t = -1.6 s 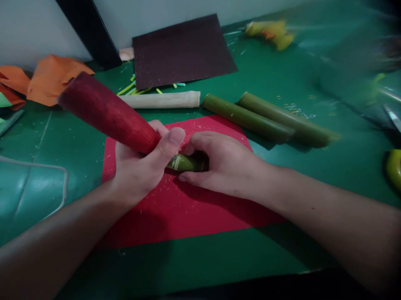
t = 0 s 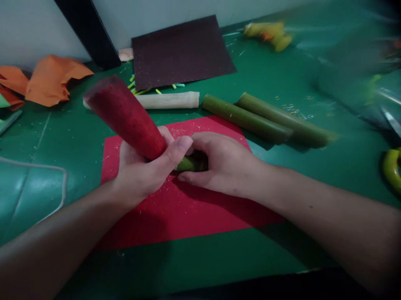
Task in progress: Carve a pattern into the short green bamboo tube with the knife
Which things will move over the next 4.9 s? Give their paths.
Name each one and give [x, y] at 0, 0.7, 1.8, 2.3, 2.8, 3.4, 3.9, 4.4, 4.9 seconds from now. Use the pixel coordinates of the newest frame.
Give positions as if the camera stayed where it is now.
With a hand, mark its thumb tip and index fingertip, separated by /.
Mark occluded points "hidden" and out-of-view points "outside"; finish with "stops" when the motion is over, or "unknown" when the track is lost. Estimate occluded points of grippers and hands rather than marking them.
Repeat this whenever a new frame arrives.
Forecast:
red-handled carving knife: [139, 132] [138, 130] [138, 129] [139, 123] [129, 122] [149, 134] [153, 136] [141, 132] [150, 139]
short green carved bamboo tube: [179, 164] [179, 164] [178, 164] [177, 163] [176, 162] [182, 165] [186, 166] [183, 165] [191, 166]
left hand: [192, 134]/[179, 158] [191, 132]/[180, 154] [189, 130]/[175, 156] [186, 124]/[173, 152] [184, 126]/[173, 152] [191, 137]/[176, 162] [196, 143]/[181, 162] [193, 138]/[179, 162] [200, 152]/[177, 170]

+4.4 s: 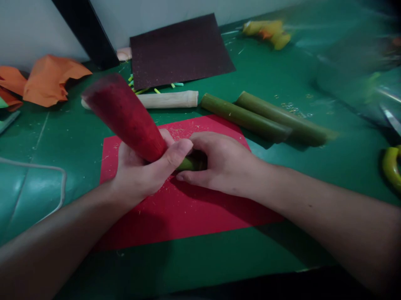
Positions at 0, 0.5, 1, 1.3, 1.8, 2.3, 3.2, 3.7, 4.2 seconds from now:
red-handled carving knife: [139, 132] [148, 139] [129, 133] [130, 130] [144, 139] [136, 130] [149, 134] [136, 126] [138, 130]
short green carved bamboo tube: [182, 164] [190, 166] [177, 164] [177, 164] [188, 165] [179, 164] [186, 166] [177, 164] [179, 164]
left hand: [192, 137]/[177, 162] [198, 151]/[176, 169] [193, 137]/[180, 152] [189, 134]/[175, 158] [195, 151]/[179, 164] [191, 133]/[173, 161] [197, 146]/[177, 167] [194, 132]/[177, 158] [192, 135]/[180, 153]

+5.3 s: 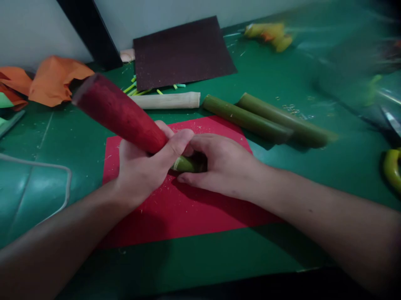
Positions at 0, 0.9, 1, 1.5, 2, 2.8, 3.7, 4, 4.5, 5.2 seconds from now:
red-handled carving knife: [135, 127] [132, 127] [128, 125] [150, 135] [137, 127] [149, 128] [145, 127] [152, 124] [143, 123] [139, 115]
short green carved bamboo tube: [178, 163] [178, 161] [177, 162] [188, 164] [179, 162] [184, 164] [182, 163] [182, 164] [179, 162] [177, 162]
left hand: [193, 124]/[182, 149] [190, 125]/[180, 143] [188, 122]/[178, 148] [195, 144]/[180, 163] [191, 129]/[179, 157] [196, 137]/[183, 156] [195, 133]/[179, 157] [196, 133]/[185, 152] [191, 126]/[180, 155] [193, 117]/[179, 146]

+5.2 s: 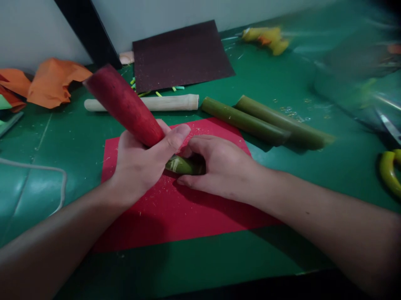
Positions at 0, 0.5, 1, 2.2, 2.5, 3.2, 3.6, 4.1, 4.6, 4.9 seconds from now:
red-handled carving knife: [137, 119] [151, 113] [142, 109] [143, 116] [146, 118] [137, 112] [131, 111] [131, 130] stops
short green carved bamboo tube: [175, 164] [175, 165] [174, 163] [175, 164] [175, 164] [174, 165] [174, 163] [181, 161] stops
left hand: [191, 121]/[178, 149] [192, 125]/[174, 147] [176, 125]/[159, 143] [189, 128]/[175, 148] [188, 130]/[177, 148] [168, 130]/[157, 146] [163, 128]/[155, 143] [178, 138]/[172, 155] [183, 137]/[176, 155] [185, 137]/[176, 156]
right hand: [181, 176]/[187, 163] [182, 175]/[187, 162] [184, 172]/[188, 162] [184, 172]/[189, 163] [185, 171]/[189, 162] [184, 173]/[186, 162] [184, 172]/[186, 160] [185, 167]/[184, 157] stops

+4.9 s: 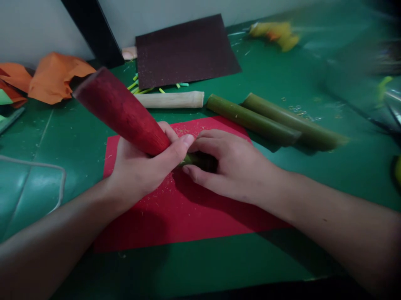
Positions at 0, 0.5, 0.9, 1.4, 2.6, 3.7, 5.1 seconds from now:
red-handled carving knife: [135, 127] [145, 122] [132, 119] [114, 120] [139, 125] [133, 116] [166, 107]
short green carved bamboo tube: [186, 159] [185, 161] [181, 160] [181, 159] [184, 162] [181, 160] [178, 163]
left hand: [190, 135]/[181, 154] [184, 135]/[176, 148] [172, 133]/[165, 149] [176, 129]/[168, 150] [181, 138]/[175, 153] [172, 131]/[163, 148] [191, 129]/[172, 141]

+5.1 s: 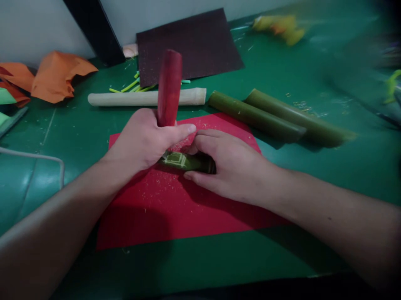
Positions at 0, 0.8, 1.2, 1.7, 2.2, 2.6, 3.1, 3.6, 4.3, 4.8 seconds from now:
red-handled carving knife: [168, 104] [151, 103] [171, 108] [155, 100] [134, 92] [109, 79] [119, 88] [107, 101] [137, 131] hidden
left hand: [193, 126]/[174, 138] [182, 118]/[165, 143] [190, 128]/[171, 143] [188, 115]/[166, 137] [118, 61]/[167, 120] [136, 73]/[154, 87] [154, 91]/[144, 73] [137, 96]/[153, 113] [190, 136]/[170, 146] unknown

